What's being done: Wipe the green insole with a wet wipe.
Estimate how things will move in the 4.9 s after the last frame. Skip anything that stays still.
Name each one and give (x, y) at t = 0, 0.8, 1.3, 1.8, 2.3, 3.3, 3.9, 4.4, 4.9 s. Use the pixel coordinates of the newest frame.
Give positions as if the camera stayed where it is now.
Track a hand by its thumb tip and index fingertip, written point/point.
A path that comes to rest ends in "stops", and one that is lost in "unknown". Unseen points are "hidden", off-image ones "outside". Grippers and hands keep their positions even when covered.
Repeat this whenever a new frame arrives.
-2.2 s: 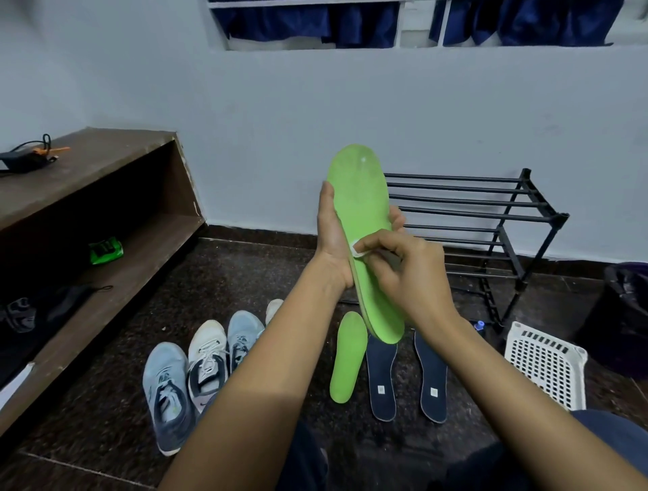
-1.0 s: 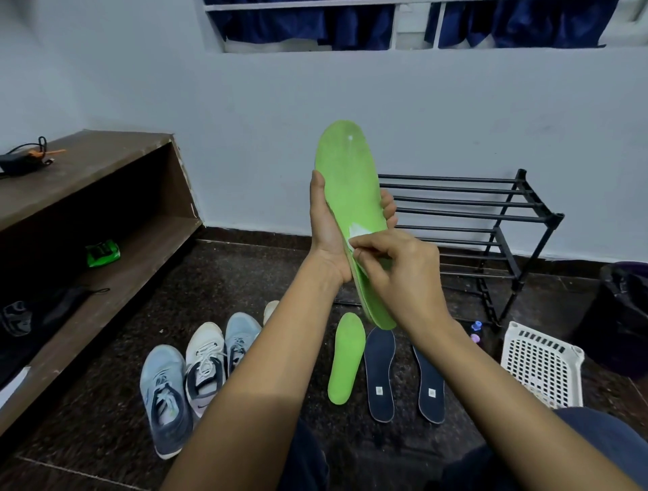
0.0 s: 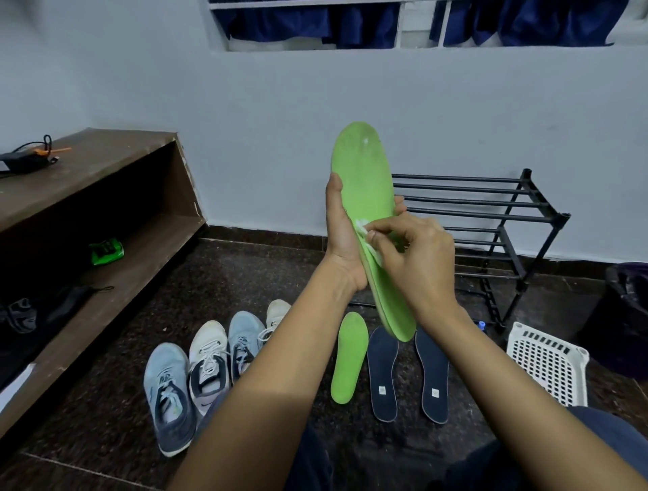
green insole: (372, 215) (374, 229) (376, 237) (360, 220) (372, 234) (383, 240) (376, 238) (376, 262) (378, 252)
white wet wipe: (364, 232) (361, 230) (364, 234) (353, 252) (359, 228) (364, 221) (364, 242) (366, 233) (362, 217)
left hand: (340, 171)/(403, 204) (344, 170)/(403, 206) (348, 174)/(405, 207) (320, 165)/(385, 192) (338, 173)/(398, 203) (350, 181)/(410, 208) (337, 174)/(403, 204) (351, 179)/(397, 208) (355, 179)/(405, 204)
right hand: (369, 233)/(366, 225) (362, 228)/(358, 222) (364, 232)/(359, 223) (351, 242)/(346, 239) (365, 229)/(360, 223) (368, 220)/(359, 215) (364, 232)/(360, 228) (372, 237)/(368, 234) (367, 218)/(365, 215)

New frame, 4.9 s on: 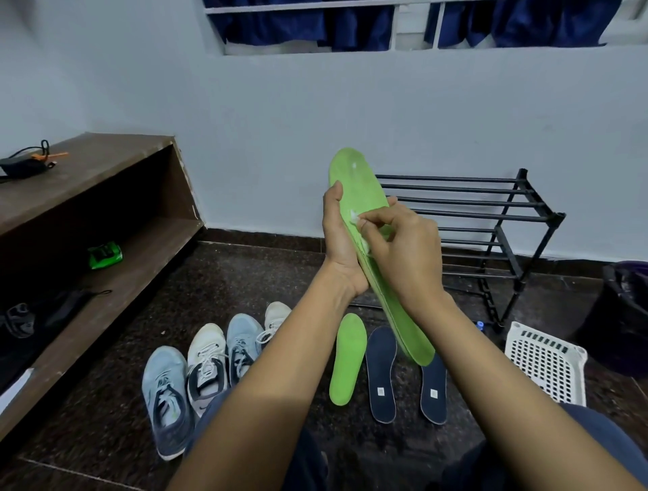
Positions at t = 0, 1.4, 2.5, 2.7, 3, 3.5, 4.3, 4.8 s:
green insole: (372, 253) (375, 255) (370, 257) (381, 264) (374, 263) (379, 265) (383, 272) (381, 276)
white wet wipe: (355, 219) (352, 215) (354, 242) (354, 217) (362, 217) (356, 215) (356, 218) (362, 230)
left hand: (348, 181)/(398, 205) (350, 184)/(397, 200) (346, 183)/(390, 202) (357, 191)/(395, 211) (350, 186)/(395, 205) (354, 186)/(392, 209) (357, 184)/(399, 213) (361, 186)/(402, 220)
right hand: (361, 219)/(358, 217) (361, 213)/(358, 212) (359, 239)/(354, 237) (357, 217)/(351, 215) (369, 217)/(367, 219) (362, 214)/(357, 213) (358, 221)/(353, 216) (363, 219)/(356, 215)

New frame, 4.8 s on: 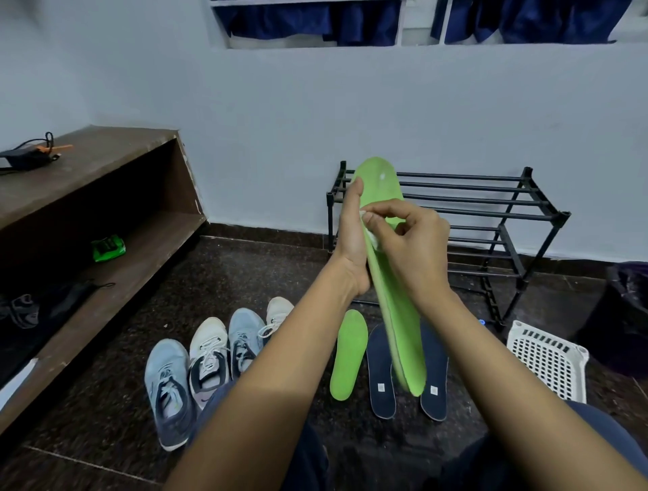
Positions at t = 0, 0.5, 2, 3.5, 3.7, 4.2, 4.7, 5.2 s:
green insole: (385, 271) (372, 256) (377, 273) (385, 277) (379, 278) (385, 279) (379, 279) (388, 286)
white wet wipe: (367, 225) (349, 246) (358, 232) (371, 213) (362, 226) (366, 222) (360, 239) (367, 218)
left hand: (366, 181)/(407, 215) (338, 168)/(389, 190) (353, 177)/(394, 201) (363, 183)/(394, 205) (350, 181)/(384, 198) (361, 179)/(386, 197) (347, 180)/(383, 191) (355, 188)/(388, 197)
right hand: (367, 214)/(360, 210) (349, 238)/(344, 236) (361, 228)/(360, 226) (377, 215)/(379, 214) (369, 229)/(367, 226) (371, 221)/(372, 219) (362, 231)/(361, 231) (373, 218)/(372, 218)

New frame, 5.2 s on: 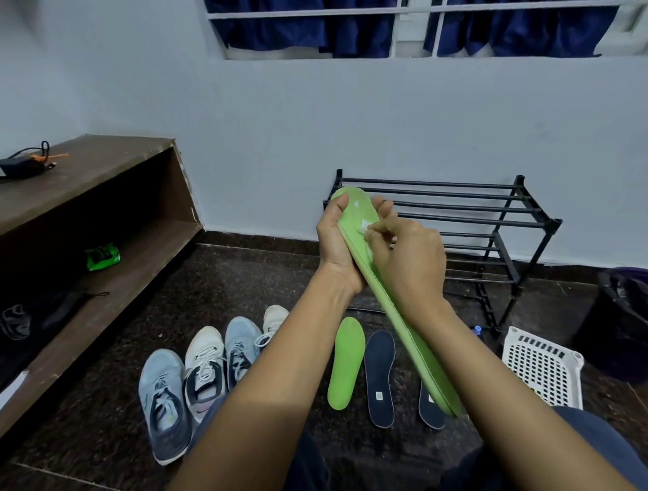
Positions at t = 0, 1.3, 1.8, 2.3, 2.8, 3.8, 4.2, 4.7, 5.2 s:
green insole: (386, 295) (389, 296) (376, 286) (379, 298) (389, 301) (361, 293) (372, 297) (372, 292) (384, 294)
white wet wipe: (364, 227) (371, 219) (355, 259) (355, 265) (352, 238) (327, 257) (349, 256) (356, 238) (361, 222)
left hand: (353, 197)/(385, 206) (371, 205)/(397, 210) (349, 190)/(380, 195) (348, 194)/(377, 207) (354, 196)/(390, 213) (333, 188)/(358, 202) (350, 191)/(382, 207) (346, 194)/(369, 202) (359, 194)/(382, 200)
right hand: (371, 227)/(370, 226) (378, 224)/(380, 221) (349, 241)/(346, 241) (351, 250)/(347, 250) (348, 225)/(345, 223) (332, 259)/(329, 258) (347, 240)/(342, 239) (360, 233)/(360, 233) (365, 217)/(365, 218)

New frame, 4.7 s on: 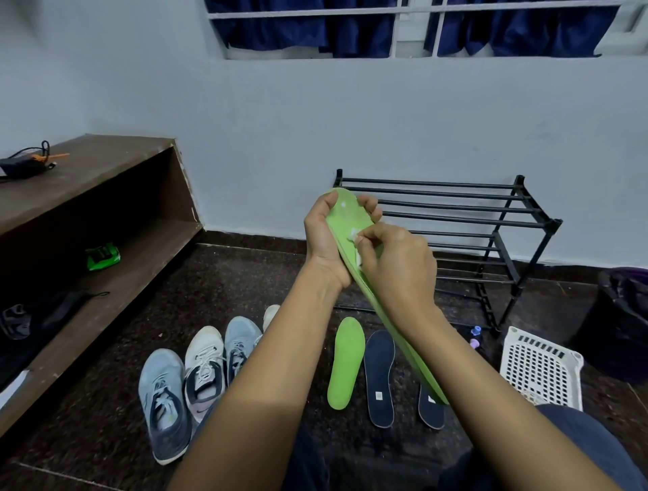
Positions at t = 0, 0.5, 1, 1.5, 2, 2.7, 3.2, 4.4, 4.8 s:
green insole: (372, 292) (383, 294) (378, 298) (388, 317) (390, 314) (395, 320) (397, 322) (392, 324) (389, 321)
white wet wipe: (355, 238) (360, 222) (352, 241) (358, 236) (364, 230) (354, 244) (364, 218) (362, 240) (358, 260)
left hand: (346, 194)/(369, 202) (358, 194)/(381, 200) (346, 194)/(371, 192) (334, 192)/(366, 207) (365, 207)/(385, 212) (348, 204)/(371, 211) (357, 207)/(385, 213) (355, 208)/(383, 215) (342, 205)/(367, 211)
right hand: (360, 232)/(359, 233) (364, 217)/(364, 218) (353, 230)/(350, 231) (363, 243)/(356, 240) (371, 232)/(369, 227) (358, 235)/(354, 232) (371, 218)/(372, 213) (367, 224)/(368, 219) (353, 247)/(351, 244)

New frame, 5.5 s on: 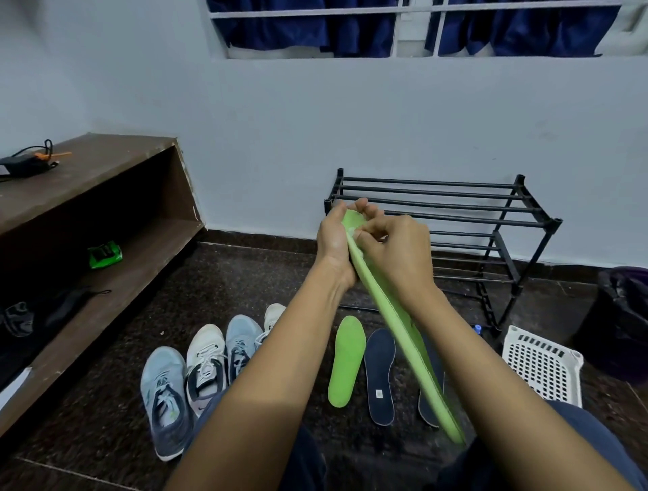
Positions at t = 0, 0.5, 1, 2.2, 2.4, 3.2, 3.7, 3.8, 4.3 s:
green insole: (395, 316) (395, 321) (386, 314) (410, 337) (393, 320) (393, 315) (389, 325) (390, 330) (379, 312)
white wet wipe: (353, 234) (361, 231) (354, 261) (365, 212) (361, 248) (364, 249) (356, 225) (360, 215) (345, 252)
left hand: (342, 204)/(367, 209) (354, 209)/(386, 214) (335, 200)/(360, 202) (359, 208)/(394, 220) (338, 203)/(367, 205) (340, 201)/(370, 204) (349, 204)/(384, 210) (356, 202)/(390, 213) (332, 195)/(359, 194)
right hand: (356, 231)/(356, 232) (368, 224)/(369, 221) (353, 252)/(347, 248) (372, 212)/(369, 210) (362, 243)/(361, 239) (368, 247)/(363, 244) (374, 230)/(364, 223) (378, 219)/(367, 217) (363, 257)/(347, 254)

